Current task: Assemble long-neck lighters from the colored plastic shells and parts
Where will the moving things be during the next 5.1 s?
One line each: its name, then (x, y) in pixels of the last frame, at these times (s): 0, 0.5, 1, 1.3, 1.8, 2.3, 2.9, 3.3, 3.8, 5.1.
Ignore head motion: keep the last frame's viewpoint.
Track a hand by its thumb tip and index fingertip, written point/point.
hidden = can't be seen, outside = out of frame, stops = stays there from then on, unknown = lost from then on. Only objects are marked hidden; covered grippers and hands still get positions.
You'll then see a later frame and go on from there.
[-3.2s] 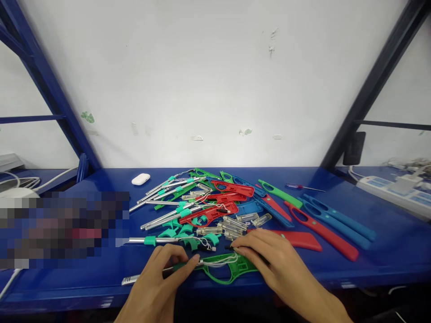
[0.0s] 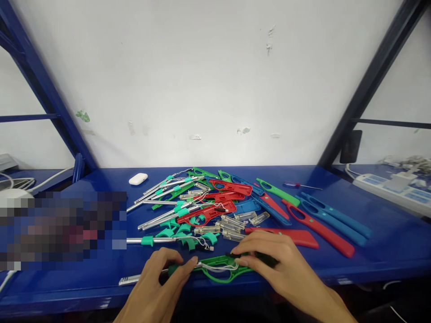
metal lighter neck with teal collar and wires: hidden (168, 271) (167, 272) (167, 272) (167, 272) (167, 272) (135, 266) stops
right hand: (236, 261)/(231, 257) (237, 254)/(231, 253) (238, 261)/(234, 263) (236, 291)/(233, 272) (239, 268)/(235, 266) (240, 270)/(238, 268) (242, 263)/(237, 261) (242, 265)/(236, 256) (242, 264)/(236, 261) (241, 267)/(238, 263)

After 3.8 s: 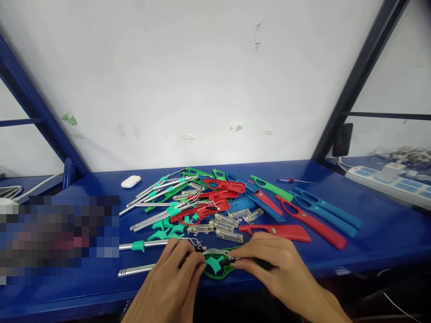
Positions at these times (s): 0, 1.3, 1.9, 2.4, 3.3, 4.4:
green lighter base shell: (227, 265) (230, 263) (230, 263) (229, 263) (229, 261) (234, 258)
metal lighter neck with teal collar and wires: (145, 268) (145, 268) (145, 268) (145, 268) (179, 255) (177, 255)
teal plastic trigger: (215, 264) (220, 259) (220, 258) (223, 260) (218, 257) (218, 257)
left hand: (193, 261)/(207, 272) (190, 254)/(216, 251) (194, 253)/(218, 251) (212, 279)/(225, 258) (179, 268)/(183, 257) (174, 260)/(184, 249)
right hand: (234, 263)/(229, 260) (233, 266)/(230, 262) (233, 265)/(229, 264) (237, 272)/(229, 272) (234, 272)/(231, 272) (251, 233)/(246, 232)

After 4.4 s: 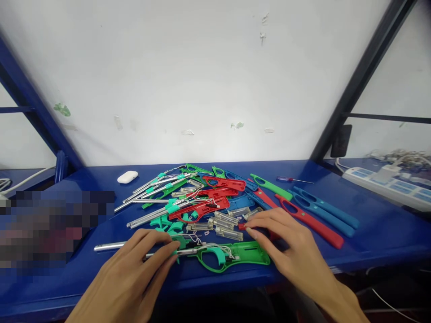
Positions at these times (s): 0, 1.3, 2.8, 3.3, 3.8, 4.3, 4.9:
metal lighter neck with teal collar and wires: (176, 253) (144, 258) stops
clear fuel tank: (230, 234) (243, 213) (227, 238) (227, 238) (229, 240) (230, 245) (229, 249)
left hand: (173, 258)/(184, 247) (205, 222)/(208, 231) (211, 232)/(193, 245) (210, 231)/(187, 244) (213, 234)/(192, 251) (220, 241)/(204, 253) (222, 241)/(196, 258)
right hand: (252, 231)/(247, 230) (251, 216)/(245, 217) (234, 243)/(226, 234) (235, 242)/(226, 234) (238, 239)/(223, 232) (238, 240)/(228, 236) (240, 242)/(227, 237)

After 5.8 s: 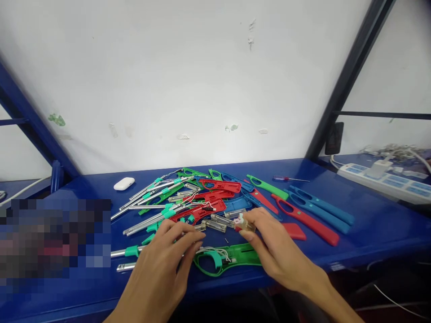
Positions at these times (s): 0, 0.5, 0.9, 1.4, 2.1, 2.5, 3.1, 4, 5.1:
clear fuel tank: (245, 224) (238, 228) (233, 231) (236, 234) (236, 235) (235, 238) stops
left hand: (196, 239)/(209, 235) (204, 242)/(211, 252) (203, 243)/(216, 242) (209, 242)/(216, 245) (209, 241)/(217, 244) (212, 242)/(219, 245) (213, 245)/(221, 250) (212, 244)/(220, 248) (203, 248)/(218, 237)
right hand: (243, 230)/(238, 231) (237, 234)/(239, 240) (234, 236)/(228, 234) (242, 235)/(235, 237) (243, 234)/(235, 237) (241, 236)/(233, 239) (239, 241)/(230, 242) stops

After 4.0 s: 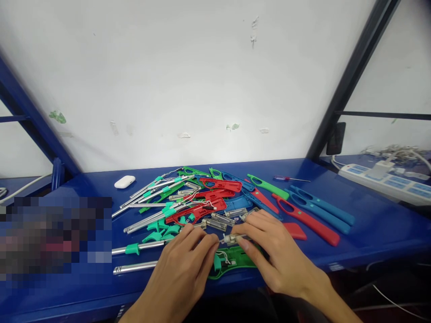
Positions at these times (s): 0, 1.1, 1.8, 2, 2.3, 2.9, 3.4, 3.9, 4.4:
metal lighter neck with teal collar and wires: (143, 266) (143, 266) (143, 266) (143, 266) (143, 266) (140, 266) (145, 263) (146, 262) (160, 262)
clear fuel tank: (234, 240) (234, 238) (234, 239) (234, 239) (234, 239) (237, 238) (242, 248) (242, 252) (242, 253)
left hand: (212, 243)/(220, 247) (203, 246)/(219, 236) (200, 253)/(210, 248) (200, 253)/(209, 253) (202, 253)/(210, 257) (200, 255)/(209, 265) (200, 259)/(215, 250) (199, 258)/(215, 258) (206, 264)/(221, 263)
right hand: (241, 239)/(231, 240) (239, 240)/(231, 241) (238, 240)/(231, 240) (238, 240)/(231, 241) (238, 240)/(231, 241) (241, 237)/(229, 233) (246, 249)/(236, 249) stops

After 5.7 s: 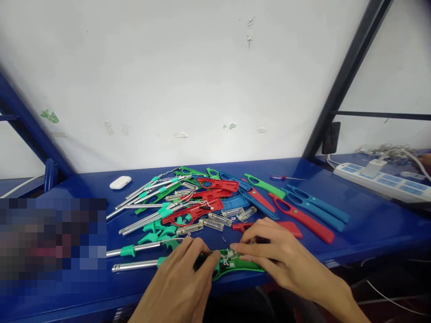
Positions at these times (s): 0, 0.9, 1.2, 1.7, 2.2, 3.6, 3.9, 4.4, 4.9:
green lighter base shell: (229, 264) (231, 264) (230, 260) (231, 259) (224, 252) stops
metal lighter neck with teal collar and wires: (156, 264) (158, 266) (158, 265) (159, 264) (118, 269) stops
clear fuel tank: (238, 256) (240, 256) (241, 251) (241, 252) (238, 243) (238, 243) (238, 243) (238, 243) hidden
green lighter cover shell: (265, 187) (265, 187) (265, 187) (265, 187) (265, 187) (261, 167) (269, 166) (228, 261) (222, 251)
left hand: (199, 267)/(219, 264) (194, 273)/(227, 257) (192, 272)/(227, 256) (192, 271)/(226, 255) (193, 254)/(215, 236) (158, 230)/(175, 224) (160, 231)/(177, 218) (181, 269)/(193, 254) (185, 260)/(194, 243)
right hand: (245, 256)/(229, 253) (244, 255)/(229, 252) (265, 237)/(251, 246) (265, 241)/(254, 251) (292, 204)/(287, 204) (260, 169)/(261, 166) (279, 163)/(277, 167) (258, 229)/(228, 252) (251, 223)/(232, 239)

